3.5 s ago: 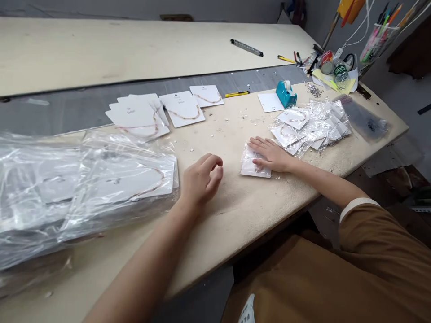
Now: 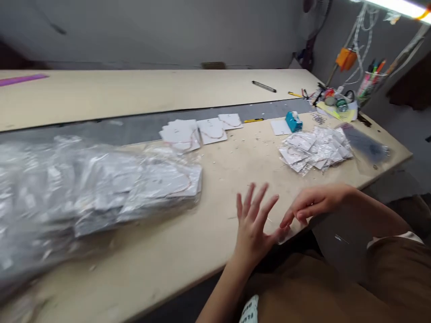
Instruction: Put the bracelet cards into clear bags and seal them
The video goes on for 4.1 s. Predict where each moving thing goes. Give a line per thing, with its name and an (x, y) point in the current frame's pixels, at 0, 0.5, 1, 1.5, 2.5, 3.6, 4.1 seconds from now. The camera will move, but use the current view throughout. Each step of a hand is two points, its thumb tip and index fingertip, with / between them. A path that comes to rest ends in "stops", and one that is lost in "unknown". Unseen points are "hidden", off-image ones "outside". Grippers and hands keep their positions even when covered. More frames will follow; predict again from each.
clear self-seal bag: hidden (214, 197) (251, 202) (247, 185) (255, 180) (252, 182) (243, 183)
white bracelet card: (230, 121) (230, 121) (231, 121) (271, 127) (289, 222) (280, 213) (273, 193)
left hand: (282, 221)/(276, 206) (224, 229)/(233, 224) (256, 244)/(253, 221) (260, 216)/(261, 199) (268, 211)/(266, 207) (261, 200)/(260, 205) (266, 217)/(274, 200)
right hand: (293, 217)/(283, 231) (231, 139)/(228, 138) (220, 138)/(212, 118) (266, 139)/(274, 127) (295, 227)/(286, 225) (286, 220)/(277, 216) (281, 197)/(271, 195)

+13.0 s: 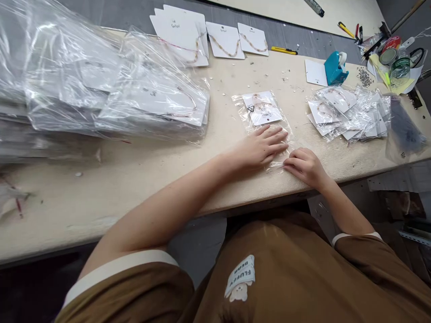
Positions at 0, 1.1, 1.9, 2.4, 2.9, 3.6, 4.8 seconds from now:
clear self-seal bag: (265, 128) (273, 132) (268, 151) (269, 162) (269, 178) (266, 157) (262, 153)
white bracelet card: (261, 108) (270, 112) (269, 129) (268, 136) (267, 151) (266, 151) (264, 148)
left hand: (279, 155)/(289, 146) (282, 174)/(293, 151) (260, 195)/(266, 197) (252, 206)/(259, 209) (254, 232)/(258, 232) (244, 143)/(244, 146) (236, 142)/(240, 142)
right hand: (284, 165)/(284, 166) (342, 196)/(341, 207) (327, 206)/(322, 200) (326, 204)/(327, 203) (293, 203)/(290, 204) (286, 137)/(290, 143) (287, 132)/(285, 124)

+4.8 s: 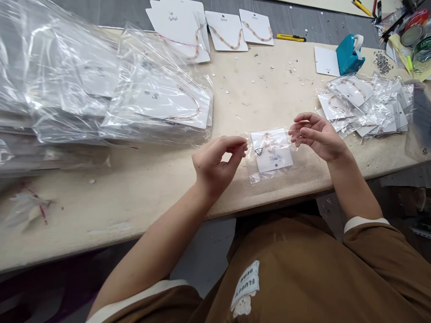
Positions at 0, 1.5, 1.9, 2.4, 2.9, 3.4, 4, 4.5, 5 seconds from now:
clear self-seal bag: (271, 155) (280, 160) (284, 165) (275, 160) (272, 153) (268, 153) (274, 150) (269, 154) (274, 149)
white bracelet card: (272, 150) (280, 158) (284, 164) (277, 154) (272, 151) (271, 150) (274, 148) (271, 150) (274, 147)
left hand: (243, 145)/(247, 145) (302, 180)/(299, 188) (294, 168)/(294, 173) (274, 161)/(267, 136) (249, 138)/(245, 124) (245, 137)/(241, 122) (270, 153)/(264, 128) (250, 181)/(249, 188) (270, 156)/(266, 133)
right hand: (298, 132)/(295, 122) (295, 180)/(295, 168) (297, 175)/(301, 163) (302, 147)/(304, 149) (284, 129)/(291, 133) (284, 126)/(291, 130) (281, 156)/(281, 127) (296, 165)/(298, 168) (270, 155)/(274, 126)

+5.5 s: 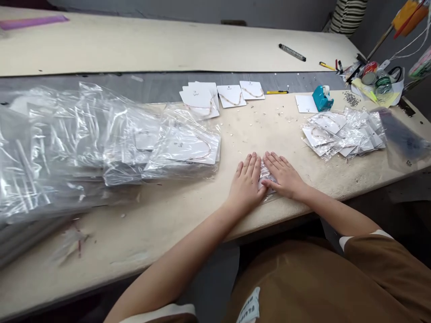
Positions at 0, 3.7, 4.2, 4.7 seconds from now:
clear self-seal bag: (267, 178) (265, 167) (265, 167) (260, 168)
white bracelet card: (267, 176) (265, 165) (265, 165) (260, 167)

